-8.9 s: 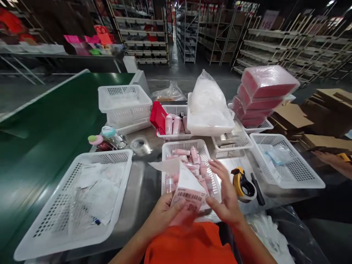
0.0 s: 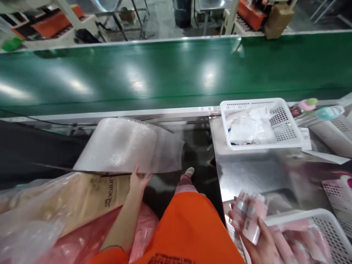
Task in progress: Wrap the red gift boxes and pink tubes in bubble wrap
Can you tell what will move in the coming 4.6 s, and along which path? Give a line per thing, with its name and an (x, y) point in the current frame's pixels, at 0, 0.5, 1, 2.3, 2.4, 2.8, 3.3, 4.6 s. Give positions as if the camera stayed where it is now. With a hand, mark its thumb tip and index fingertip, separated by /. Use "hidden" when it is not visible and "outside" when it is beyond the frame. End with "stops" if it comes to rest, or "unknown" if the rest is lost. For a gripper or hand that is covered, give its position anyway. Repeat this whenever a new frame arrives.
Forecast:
pair of pink tubes: (249, 216) (250, 228) (241, 250) (301, 195) (298, 194) (256, 175) (253, 174) (260, 184)
bubble wrap sheet on a roll: (151, 148) (192, 164) (227, 208) (227, 180) (226, 178) (227, 177) (227, 177) (231, 180)
left hand: (141, 167)/(143, 167) (187, 177)/(197, 180) (235, 235)/(231, 218) (234, 190)/(241, 180) (229, 189)/(239, 180) (232, 189)/(241, 180) (231, 189)/(240, 178) (257, 184)/(261, 186)
right hand: (255, 215)/(249, 199) (266, 232)/(248, 213) (256, 244)/(240, 230) (291, 193)/(298, 191) (287, 193)/(297, 191) (250, 182)/(259, 171) (248, 178)/(266, 175) (278, 189)/(280, 188)

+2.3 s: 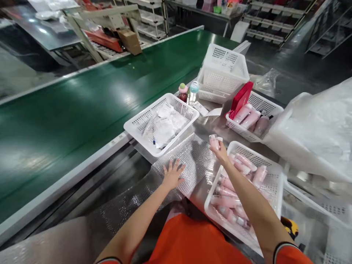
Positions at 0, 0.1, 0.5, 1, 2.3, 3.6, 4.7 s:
pair of pink tubes: (216, 142) (215, 143) (193, 151) (191, 152) (199, 156) stops
bubble wrap sheet on a roll: (176, 176) (178, 174) (177, 172) (177, 172) (183, 172) stops
left hand: (184, 179)/(185, 165) (185, 180)/(187, 166) (187, 178)/(189, 164) (187, 178)/(188, 163) (196, 158)/(201, 155) (193, 157)/(196, 155) (193, 159)/(196, 158)
right hand: (210, 146)/(214, 141) (210, 148)/(214, 141) (193, 160)/(192, 147) (191, 158)/(198, 146) (211, 147)/(212, 145) (198, 159)/(196, 156) (197, 157)/(200, 150)

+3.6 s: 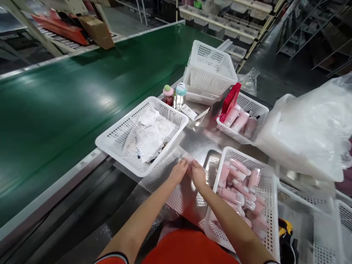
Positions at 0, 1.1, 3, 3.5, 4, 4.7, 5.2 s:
pair of pink tubes: (189, 164) (189, 164) hidden hidden (186, 166) (188, 168) (185, 171)
bubble wrap sheet on a roll: (173, 187) (174, 184) hidden hidden (163, 188) (161, 194) (157, 195)
right hand: (191, 169)/(188, 165) (189, 166)/(192, 158) unknown

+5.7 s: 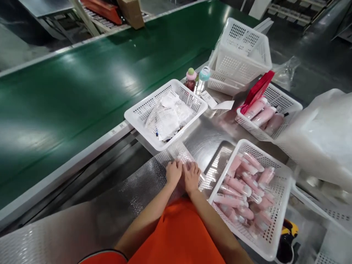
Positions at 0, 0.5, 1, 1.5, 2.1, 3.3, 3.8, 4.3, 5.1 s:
white basket of small pink tubes: (250, 196) (250, 196) (250, 196) (242, 202) (234, 205) (226, 210) (261, 249) (292, 247) (292, 247)
pair of pink tubes: (185, 164) (199, 157) (199, 160) stops
bubble wrap sheet on a roll: (162, 176) (171, 170) (183, 173) (193, 174) stops
yellow and black tape dispenser: (287, 241) (287, 241) (287, 241) (287, 241) (287, 241) (292, 258) outside (260, 165) (253, 161)
black utility knife: hidden hidden outside outside outside (274, 251) outside (255, 166) (199, 174)
left hand: (180, 162)/(181, 165) (198, 162)/(194, 152) (202, 171)/(198, 164) (218, 205)/(217, 190) (213, 208)/(214, 193) (205, 205)/(207, 193) (235, 246)/(239, 229) (231, 238)/(235, 223) (173, 165)/(173, 155)
right hand: (184, 172)/(183, 164) (201, 161)/(204, 151) (239, 184)/(248, 173) (267, 241)/(258, 233) (279, 258)/(280, 261) (269, 249)/(270, 253) outside (255, 172)/(255, 170) (194, 182)/(197, 179)

